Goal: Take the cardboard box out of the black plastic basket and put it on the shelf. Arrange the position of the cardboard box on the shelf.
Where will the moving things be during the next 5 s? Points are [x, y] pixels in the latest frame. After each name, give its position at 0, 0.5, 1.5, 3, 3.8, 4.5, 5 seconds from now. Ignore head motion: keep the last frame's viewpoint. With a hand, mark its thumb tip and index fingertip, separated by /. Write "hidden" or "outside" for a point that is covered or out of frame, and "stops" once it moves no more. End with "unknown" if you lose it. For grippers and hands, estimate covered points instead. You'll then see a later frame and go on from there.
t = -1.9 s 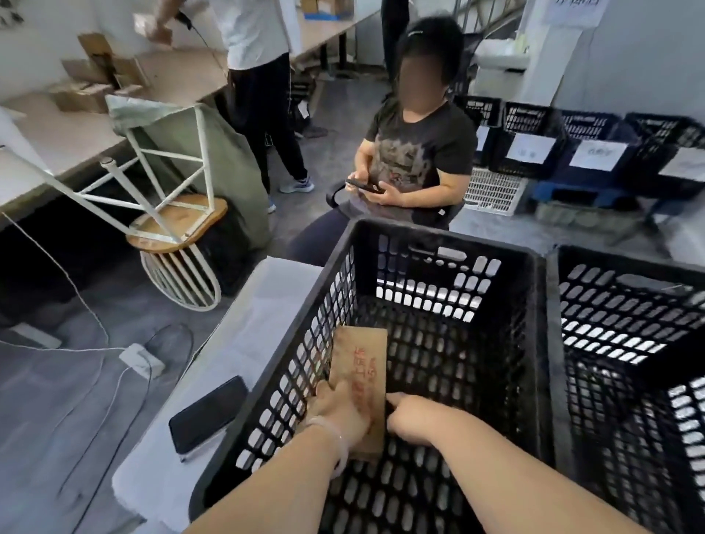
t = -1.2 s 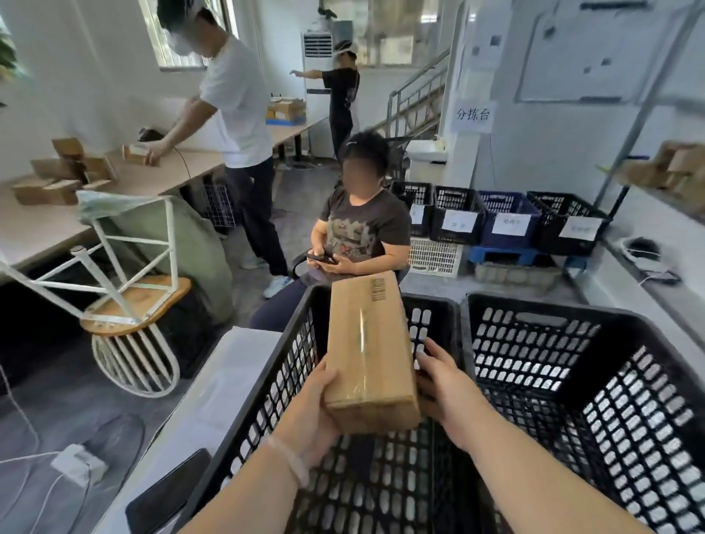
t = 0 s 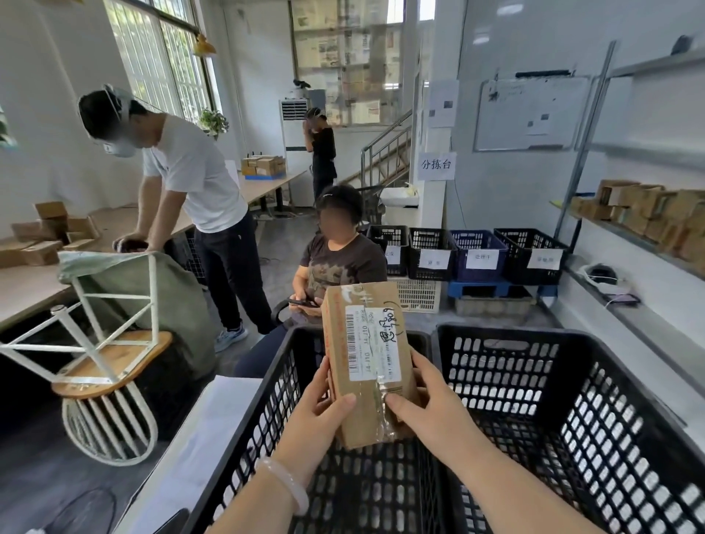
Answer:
narrow taped cardboard box with red Chinese print: [369, 361] [348, 345] [368, 384] hidden hidden hidden hidden
left hand: [361, 391]/[331, 352] [349, 378]/[304, 350] [357, 378]/[349, 356] unknown
right hand: [385, 395]/[400, 343] [385, 380]/[419, 335] [385, 408]/[427, 347] unknown

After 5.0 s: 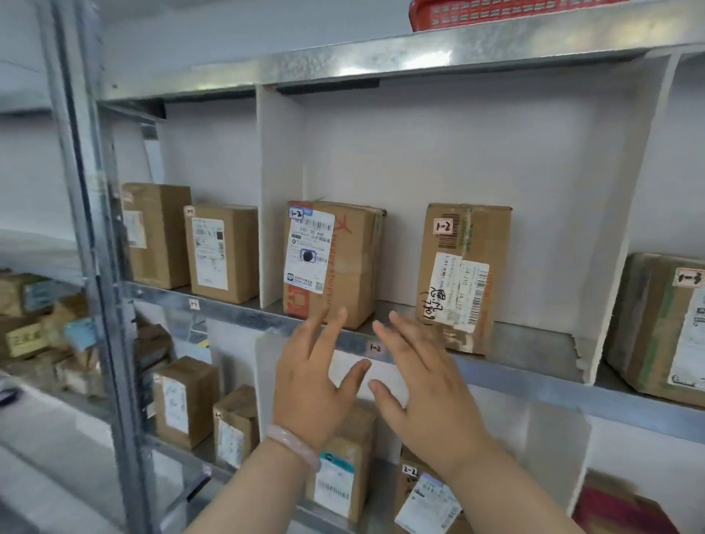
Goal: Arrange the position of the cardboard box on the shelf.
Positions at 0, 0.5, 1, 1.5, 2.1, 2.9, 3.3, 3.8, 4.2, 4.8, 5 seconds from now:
cardboard box with large white label marked 1-1: [221, 252] [221, 252] [221, 252] [221, 252] [221, 252] [221, 252] [228, 250] [240, 249] stops
tall cardboard box with red-and-white label: [155, 235] [155, 235] [155, 235] [155, 235] [173, 236] [187, 236] stops
left hand: [369, 359]/[343, 307] [162, 320]/[145, 281] [143, 278]/[115, 236] [140, 253]/[127, 225] [172, 261]/[158, 223] [156, 254]/[145, 219] [214, 274]/[192, 228] [221, 270]/[198, 225] [195, 266]/[191, 226] [313, 300]/[292, 242] [324, 295]/[303, 240]
right hand: [374, 377]/[375, 320] [166, 340]/[165, 284] [118, 287]/[117, 243] [139, 266]/[131, 225] [176, 266]/[157, 218] [165, 255]/[158, 226] [216, 279]/[209, 230] [220, 274]/[214, 229] [207, 285]/[210, 249] [322, 299]/[324, 250] [333, 302]/[334, 254]

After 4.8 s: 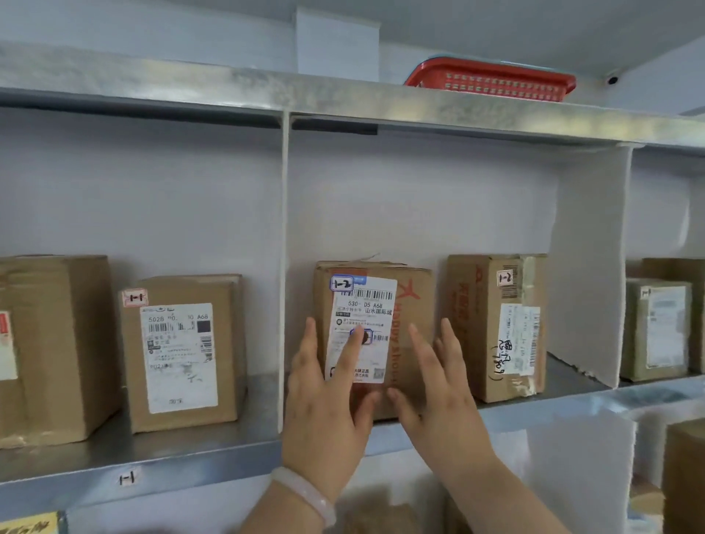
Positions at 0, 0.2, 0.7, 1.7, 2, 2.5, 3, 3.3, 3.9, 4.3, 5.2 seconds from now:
narrow taped cardboard box with red Chinese print: [498, 325] [498, 325] [498, 325] [480, 319] [478, 318] [470, 319] stops
Happy Shopping cardboard box: [372, 336] [375, 334] [363, 332] [335, 332] [335, 332] [335, 332] [335, 332] [335, 332] [335, 332] [335, 332] hidden
small cardboard box with greenish tape: [657, 328] [657, 328] [657, 328] [657, 328] [657, 328] [657, 328] [657, 328] [657, 328] [642, 323] [620, 318] [595, 323]
cardboard box marked 7786: [683, 275] [683, 275] [683, 275] [683, 275] [683, 275] [683, 275] [683, 275] [683, 275] [683, 275] [683, 275] [689, 313]
left hand: [377, 394]/[357, 324] [374, 381]/[357, 317] [369, 375]/[349, 314] [493, 360]/[500, 303] [493, 363]/[499, 303] [567, 385]/[543, 339] outside/[701, 355] outside [634, 358]/[637, 304] [626, 347]/[640, 297] outside
right hand: [389, 388]/[414, 326] [391, 387]/[404, 327] [402, 388]/[419, 328] [510, 371]/[527, 317] [510, 372]/[527, 316] [614, 399]/[622, 346] [702, 406]/outside outside [667, 361]/[678, 315] [649, 359]/[658, 312] outside

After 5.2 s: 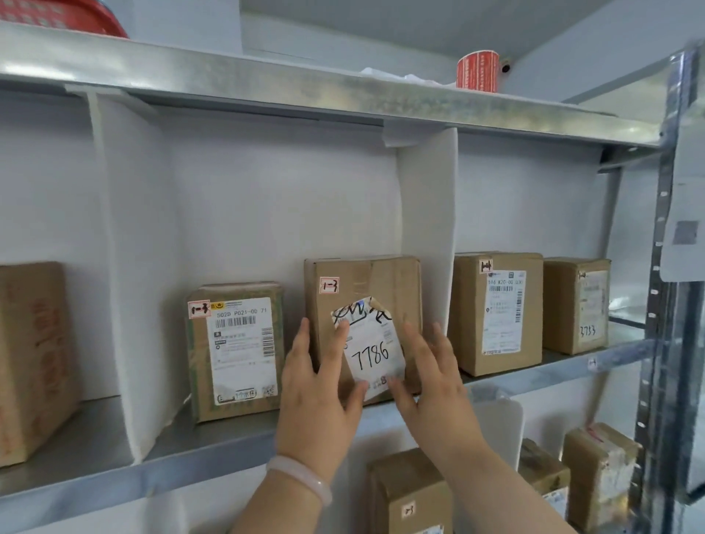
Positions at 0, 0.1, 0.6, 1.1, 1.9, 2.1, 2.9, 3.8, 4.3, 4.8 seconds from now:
cardboard box marked 7786: [365, 328] [363, 326] [347, 320] [318, 327] stops
cardboard box with white label marked 1-4: [497, 312] [497, 312] [497, 312] [497, 312] [494, 305] [488, 304] [481, 308] stops
cardboard box marked 3753: [576, 304] [576, 304] [576, 304] [576, 304] [576, 304] [576, 304] [580, 303] [551, 298] [555, 309] [555, 309]
left hand: [363, 386]/[344, 319] [362, 383]/[348, 317] [350, 371]/[341, 309] [469, 334]/[456, 291] [495, 338]/[495, 288] [493, 336]/[491, 288] [590, 333]/[603, 281] [561, 327]/[560, 281] [616, 396]/[603, 347] outside/[582, 470]
right hand: [390, 378]/[403, 322] [387, 380]/[398, 320] [382, 371]/[395, 312] [494, 350]/[496, 309] [509, 340]/[533, 290] [505, 339]/[529, 290] [592, 321]/[618, 283] [571, 323]/[582, 284] [612, 387]/[620, 344] [611, 522]/[611, 462]

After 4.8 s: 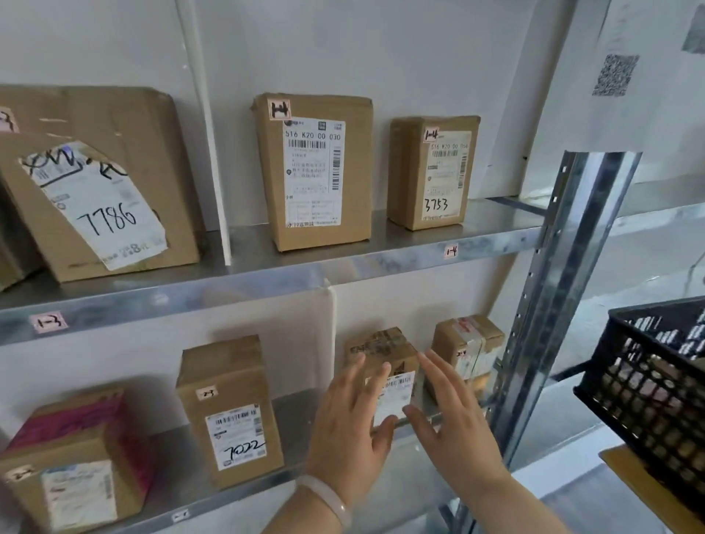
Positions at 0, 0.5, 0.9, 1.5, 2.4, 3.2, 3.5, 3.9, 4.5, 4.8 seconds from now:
small cardboard box with dark printed tape: [382, 372] [382, 372] [385, 358] [382, 352] [376, 358] stops
small cardboard box with white-and-red tape: [468, 352] [468, 352] [468, 352] [468, 352] [487, 327] [455, 336] [448, 341] stops
cardboard box marked 7022: [229, 410] [229, 410] [229, 410] [229, 410] [229, 410] [229, 410] [229, 410] [229, 410] [236, 407] [241, 398]
left hand: [396, 419]/[387, 361] [393, 380]/[366, 347] [376, 368]/[370, 351] [380, 354]/[362, 330] [462, 336]/[451, 318] [454, 326]/[436, 308] [463, 332]/[443, 309] [381, 369]/[363, 346] [212, 401]/[184, 360] [212, 391]/[197, 355]
right hand: [403, 408]/[417, 354] [416, 384]/[422, 343] [404, 371]/[403, 341] [416, 366]/[417, 327] [477, 328]/[479, 311] [471, 321]/[472, 302] [471, 328]/[470, 299] [396, 347]/[387, 312] [250, 394]/[246, 342] [251, 384]/[246, 340]

